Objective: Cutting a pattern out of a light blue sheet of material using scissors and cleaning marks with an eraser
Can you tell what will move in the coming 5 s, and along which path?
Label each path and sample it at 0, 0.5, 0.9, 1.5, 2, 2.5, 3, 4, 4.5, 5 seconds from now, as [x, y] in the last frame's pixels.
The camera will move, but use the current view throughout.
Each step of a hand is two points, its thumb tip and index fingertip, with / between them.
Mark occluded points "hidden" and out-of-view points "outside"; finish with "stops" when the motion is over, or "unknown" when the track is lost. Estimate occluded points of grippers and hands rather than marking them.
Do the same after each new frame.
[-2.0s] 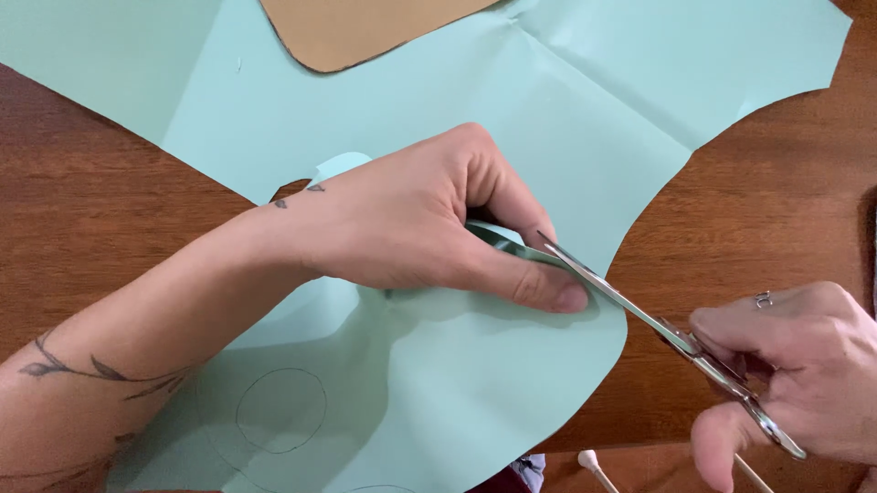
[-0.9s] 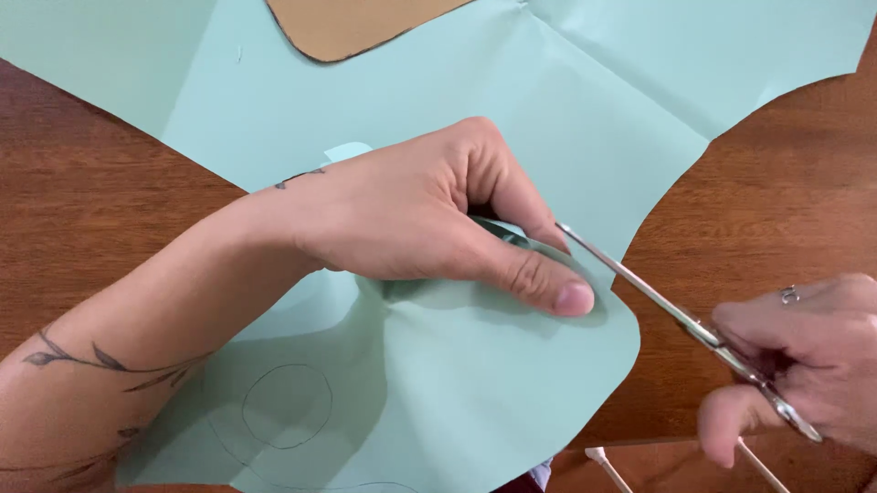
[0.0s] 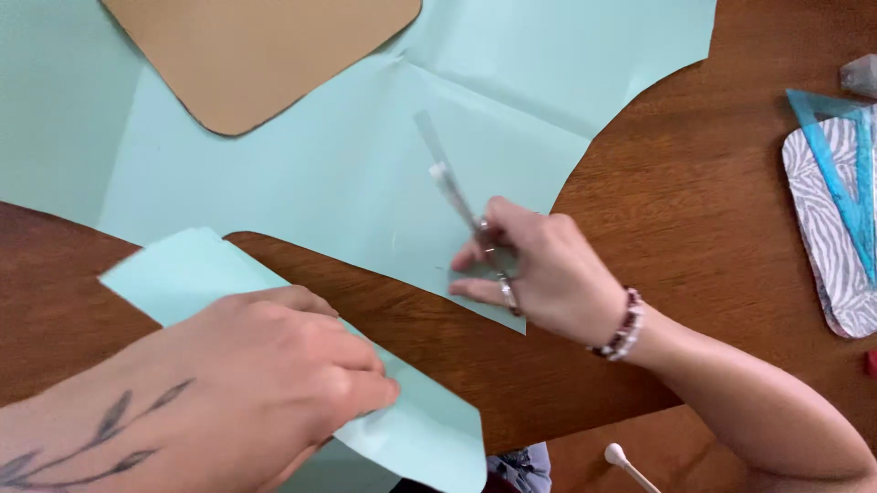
silver metal scissors: [477, 233] [483, 240] [635, 177] hidden hidden [549, 170] [631, 279] [517, 374] [481, 372] [487, 369]
light blue piece with traced pattern: [370, 404] [352, 410] [232, 363] [232, 363] [232, 363] [232, 363] [291, 376] [260, 428] [269, 429] [272, 434]
left hand: [296, 397]/[328, 424] [338, 360]/[351, 365] [467, 332]/[487, 287] outside outside [28, 353]/[16, 288] [326, 231]/[263, 173] [420, 283]/[381, 308] [414, 300]/[415, 326] [413, 300]/[427, 323]
right hand: [455, 291]/[492, 253] [467, 290]/[491, 271] [500, 299]/[584, 298] [451, 90]/[488, 128] outside/[506, 45] [515, 247]/[503, 249] [586, 362]/[580, 356] outside/[500, 411] outside/[469, 404] outside/[506, 433]

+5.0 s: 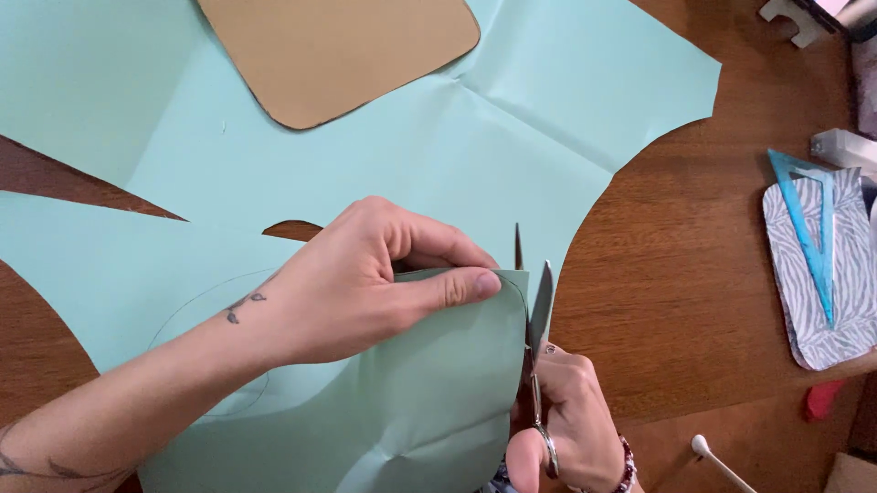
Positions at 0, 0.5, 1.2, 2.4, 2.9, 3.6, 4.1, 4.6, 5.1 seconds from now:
silver metal scissors: [532, 356] [530, 357] [534, 364] [563, 387] [580, 403] [600, 410] [596, 406] [598, 404] [593, 399]
light blue piece with traced pattern: [343, 397] [344, 397] [345, 395] [331, 403] [314, 406] [300, 421] [298, 426] stops
left hand: [497, 283]/[497, 306] [495, 283]/[501, 301] [496, 290]/[500, 302] [491, 338]/[501, 333] [482, 350]/[469, 348] [478, 372]/[458, 366] [476, 380]/[478, 376] [471, 380]/[472, 376] [467, 378]/[469, 373]
right hand: [531, 466]/[537, 419] [528, 463]/[537, 424] [526, 455]/[549, 431] [559, 475]/[599, 460] [577, 492]/[626, 461] [602, 482]/[653, 477] outside/[663, 450] outside/[660, 444] outside/[656, 440]

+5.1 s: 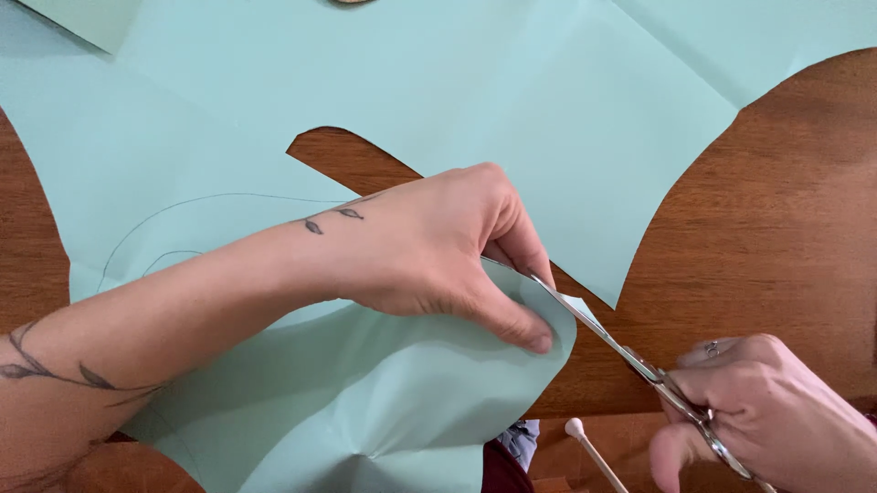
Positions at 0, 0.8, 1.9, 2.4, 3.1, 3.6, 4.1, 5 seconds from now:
silver metal scissors: [650, 374] [660, 357] hidden hidden [657, 256] [547, 285] [732, 337] [693, 281]
light blue piece with traced pattern: [322, 363] [322, 353] [303, 226] [303, 226] [303, 226] [317, 284] [353, 214] [349, 223]
left hand: [542, 346]/[538, 338] [532, 326]/[527, 311] unknown
right hand: [636, 471]/[721, 429] [663, 449]/[714, 439] unknown

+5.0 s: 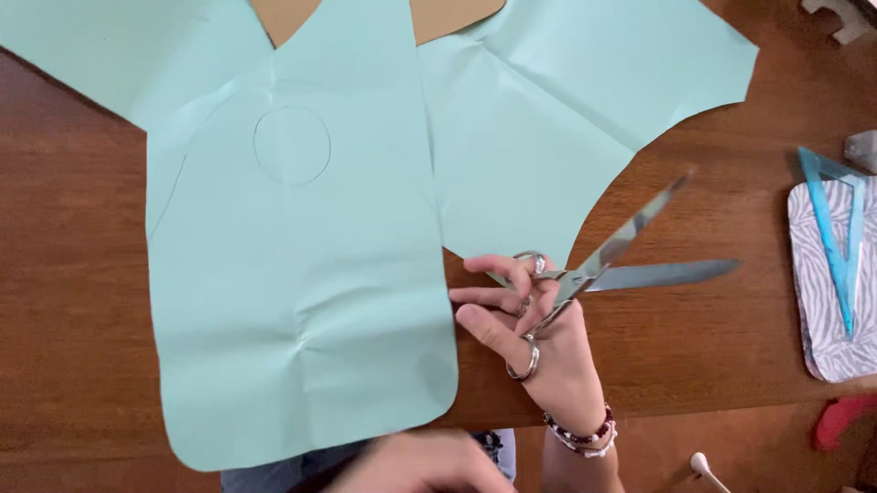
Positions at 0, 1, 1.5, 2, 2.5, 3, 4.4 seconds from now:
silver metal scissors: [575, 283] [506, 279] [528, 277] [565, 297] [528, 290] [462, 341] [505, 326]
light blue piece with traced pattern: [299, 246] [299, 246] [299, 246] [326, 270] [257, 270] [312, 284] [306, 288]
left hand: outside outside [309, 424]/[278, 341] [272, 452]/[314, 369] [92, 390]/[199, 335] [210, 412]/[275, 392] [207, 411]/[258, 372]
right hand: [468, 317]/[519, 329] [432, 313]/[484, 286] [459, 310]/[503, 307] [486, 304]/[500, 315] [504, 313]/[471, 335] [329, 408]/[400, 355] [395, 367]/[432, 346]

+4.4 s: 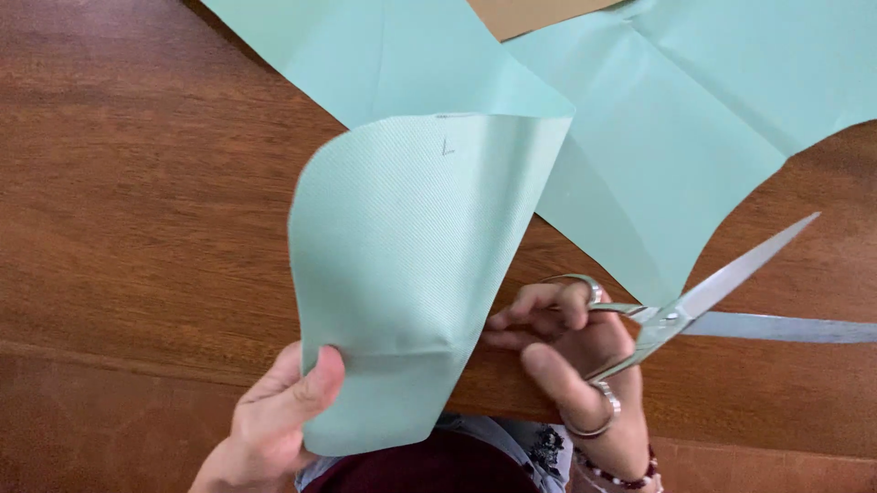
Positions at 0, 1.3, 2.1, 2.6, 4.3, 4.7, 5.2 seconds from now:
silver metal scissors: [665, 325] [706, 293] [704, 288] [701, 292] [694, 420] [654, 422] [643, 395]
light blue piece with traced pattern: [411, 260] [314, 208] [391, 262] [390, 268] [414, 319] [377, 298] [376, 283]
left hand: [328, 362]/[368, 334] [187, 295]/[178, 218] [314, 357]/[320, 267] [317, 365]/[327, 271] outside [113, 256]/[294, 159] [313, 270]/[329, 248]
right hand: [531, 349]/[569, 334] [653, 355]/[611, 333] [646, 343]/[604, 341] [646, 353]/[603, 353] [553, 433]/[614, 419] [537, 442]/[589, 424] [541, 425]/[586, 414]

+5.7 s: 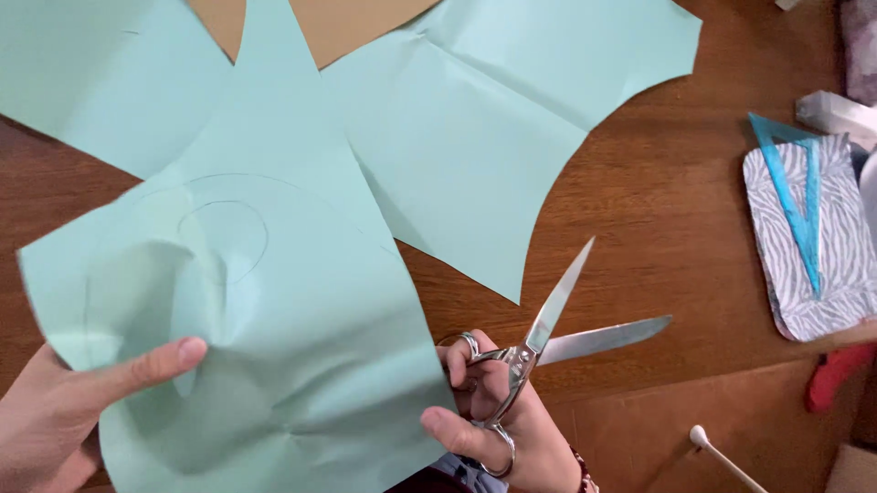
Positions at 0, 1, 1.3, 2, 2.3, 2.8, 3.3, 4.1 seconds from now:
silver metal scissors: [523, 359] [562, 214] [554, 187] stops
light blue piece with traced pattern: [254, 329] [326, 235] [343, 227] [342, 180] stops
pink floral zipper pouch: [862, 55] [862, 55] [862, 55] [862, 55] outside [646, 173] [662, 185] [637, 120]
left hand: [220, 312]/[233, 259] [276, 226]/[168, 91] [357, 306]/[364, 216] [402, 308]/[386, 251] [449, 300]/[479, 260] [657, 155]/[666, 105] [575, 191]/[636, 176] [661, 12]/[664, 34]
right hand: [432, 389]/[462, 384] [587, 264]/[582, 261] [597, 234]/[597, 215] outside outside outside/[838, 120] [677, 192]/[701, 162] [830, 170]/[837, 171]

